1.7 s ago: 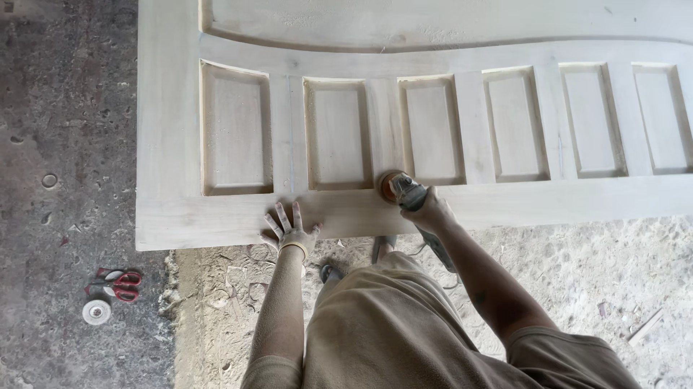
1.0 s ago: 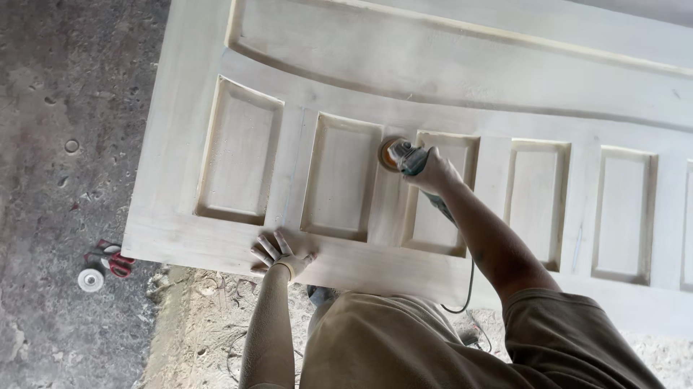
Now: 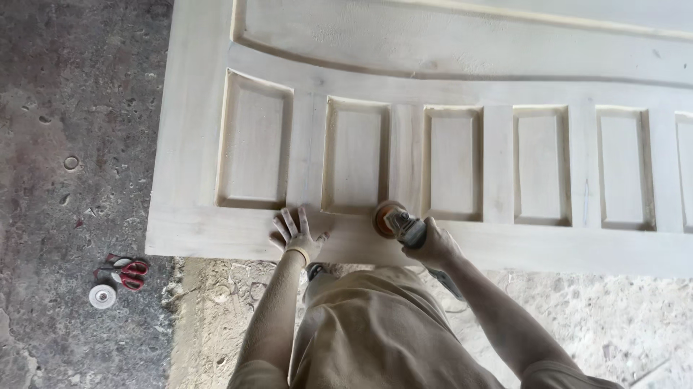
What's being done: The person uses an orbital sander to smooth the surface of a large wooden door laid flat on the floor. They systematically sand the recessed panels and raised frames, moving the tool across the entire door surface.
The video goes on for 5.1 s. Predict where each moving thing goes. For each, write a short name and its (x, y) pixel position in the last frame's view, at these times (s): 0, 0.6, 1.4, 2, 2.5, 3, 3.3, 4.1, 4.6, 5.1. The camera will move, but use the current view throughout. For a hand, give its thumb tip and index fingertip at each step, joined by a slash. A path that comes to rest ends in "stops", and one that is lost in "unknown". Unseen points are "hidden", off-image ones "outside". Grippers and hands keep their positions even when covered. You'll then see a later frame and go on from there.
teal corded disc sander: (410, 230) (365, 193) (369, 132) (375, 198) (383, 134) (385, 176) (380, 200) (360, 134) (384, 151) (367, 174)
right hand: (405, 250)/(421, 226) (366, 213)/(378, 185) (367, 151)/(384, 126) (375, 216)/(388, 189) (376, 151)/(398, 129) (385, 198)/(399, 172) (381, 219)/(394, 193) (356, 151)/(377, 127) (379, 169)/(399, 146) (366, 194)/(381, 167)

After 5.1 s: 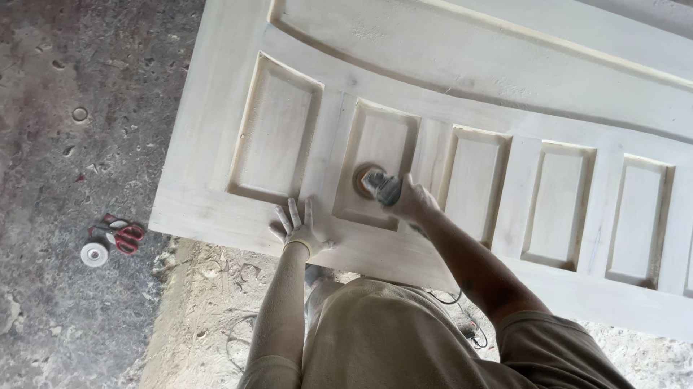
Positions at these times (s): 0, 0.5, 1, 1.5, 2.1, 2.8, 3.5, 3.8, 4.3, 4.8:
teal corded disc sander: (388, 190) (375, 201) (383, 161) (402, 142) (390, 212) (334, 223) (364, 102) (369, 106) (347, 201) (331, 221)
left hand: (336, 248)/(307, 200) (336, 248)/(307, 199) (336, 249)/(307, 200) (335, 249)/(305, 201) (335, 248)/(305, 202) (266, 231)/(223, 220) (282, 225)/(222, 216) (281, 224)/(221, 215) (279, 222)/(238, 200) (269, 234)/(241, 201)
right hand: (384, 211)/(403, 184) (374, 222)/(393, 194) (378, 181)/(402, 155) (394, 163)/(420, 141) (385, 234)/(403, 209) (336, 245)/(350, 214) (357, 128)/(382, 102) (361, 127)/(388, 105) (342, 217)/(366, 191) (328, 244)/(347, 216)

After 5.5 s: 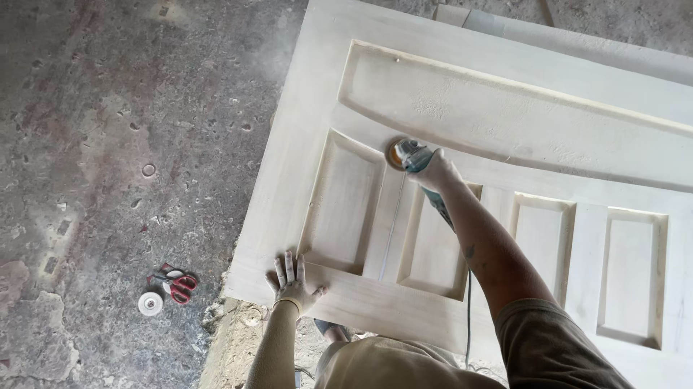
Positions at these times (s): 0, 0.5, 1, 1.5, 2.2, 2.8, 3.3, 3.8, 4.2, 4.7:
teal corded disc sander: (417, 161) (410, 232) (397, 297) (346, 256) (352, 178) (374, 207) (353, 255) (368, 179) (340, 234) (352, 219)
left hand: (326, 289)/(298, 253) (325, 288)/(296, 252) (320, 289)/(294, 251) (309, 295)/(268, 256) (310, 295)/(269, 255) (308, 292)/(266, 252) (308, 293)/(266, 253) (308, 293)/(268, 251) (307, 300)/(267, 255) (311, 307)/(273, 260)
right hand: (408, 178)/(437, 158) (406, 253)/(429, 225) (390, 317)/(406, 286) (345, 280)/(362, 248) (349, 198)/(371, 170) (368, 227)/(389, 204) (352, 277)/(369, 242) (358, 197)/(386, 176) (340, 258)/(358, 228) (349, 242)/(371, 213)

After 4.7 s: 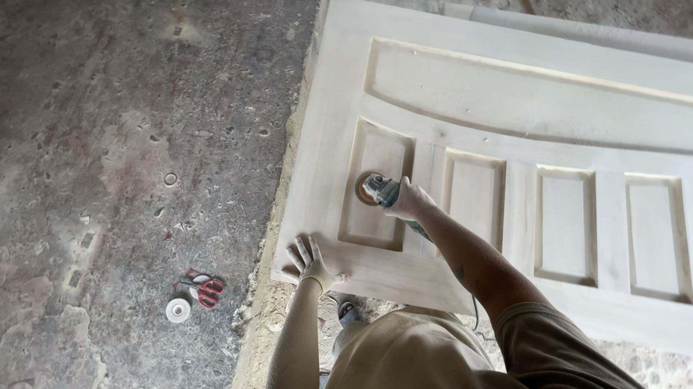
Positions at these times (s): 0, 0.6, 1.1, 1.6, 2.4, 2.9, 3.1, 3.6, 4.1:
teal corded disc sander: (388, 193) (403, 150) (409, 202) (397, 227) (392, 149) (410, 167) (411, 196) (402, 225) (381, 217)
right hand: (387, 214)/(405, 188) (396, 166)/(414, 144) (406, 221)/(424, 195) (395, 248)/(411, 218) (386, 167)/(410, 146) (402, 184)/(426, 164) (405, 214)/(426, 190) (397, 245)/(417, 217) (379, 238)/(397, 209)

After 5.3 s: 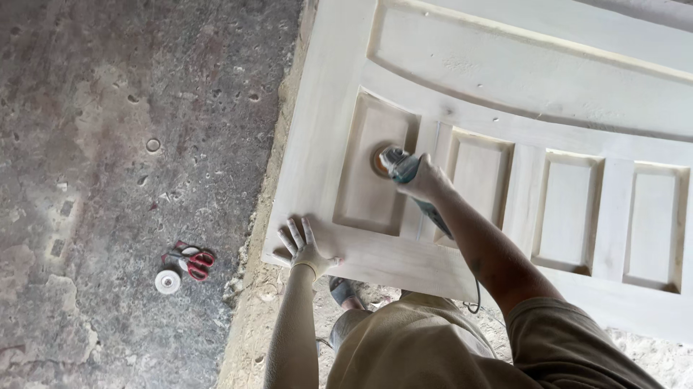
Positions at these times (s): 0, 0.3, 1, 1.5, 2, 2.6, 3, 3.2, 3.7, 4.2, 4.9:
teal corded disc sander: (406, 169) (398, 215) (456, 282) (554, 284) (553, 188) (445, 126) (383, 97) (368, 93) (428, 116) (492, 136) (613, 150)
left hand: (344, 262)/(301, 216) (344, 261)/(300, 217) (357, 252)/(342, 221) (389, 248)/(369, 228) (383, 230)/(360, 204) (394, 236)/(355, 196) (390, 230)/(353, 191) (391, 230)/(355, 191) (394, 231)/(353, 193) (424, 212)/(376, 184) (411, 203)/(367, 184)
right hand: (396, 188)/(421, 165) (393, 235)/(412, 206) (448, 299)/(469, 276) (538, 296)/(559, 287) (535, 200)/(562, 196) (429, 136)/(458, 131) (369, 110)/(401, 99) (353, 107)/(382, 92) (414, 128)/(443, 118) (479, 149)/(507, 143) (597, 160)/(627, 157)

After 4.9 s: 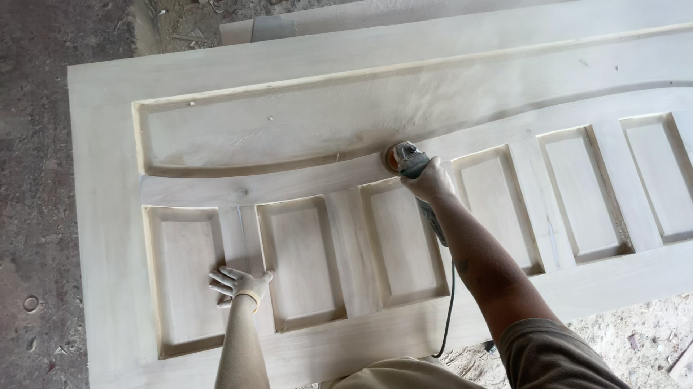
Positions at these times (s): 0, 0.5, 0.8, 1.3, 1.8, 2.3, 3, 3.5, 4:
teal corded disc sander: (415, 165) (463, 148) (369, 175) (233, 189) (160, 194) (139, 188) (184, 188) (174, 204) (167, 180)
left hand: (272, 269)/(217, 269) (277, 270)/(221, 271) (276, 269)/(223, 271) (197, 314)/(143, 293) (194, 320)/(143, 299) (190, 321)/(142, 298) (191, 319)/(139, 298) (187, 320)/(138, 297) (185, 321)/(137, 298)
right hand: (403, 181)/(432, 167) (446, 155)/(480, 154) (356, 186)/(387, 173) (220, 207)/(254, 184) (149, 214)/(184, 184) (130, 207)/(163, 181) (172, 208)/(206, 183) (161, 221)/(195, 193) (158, 199)/(190, 174)

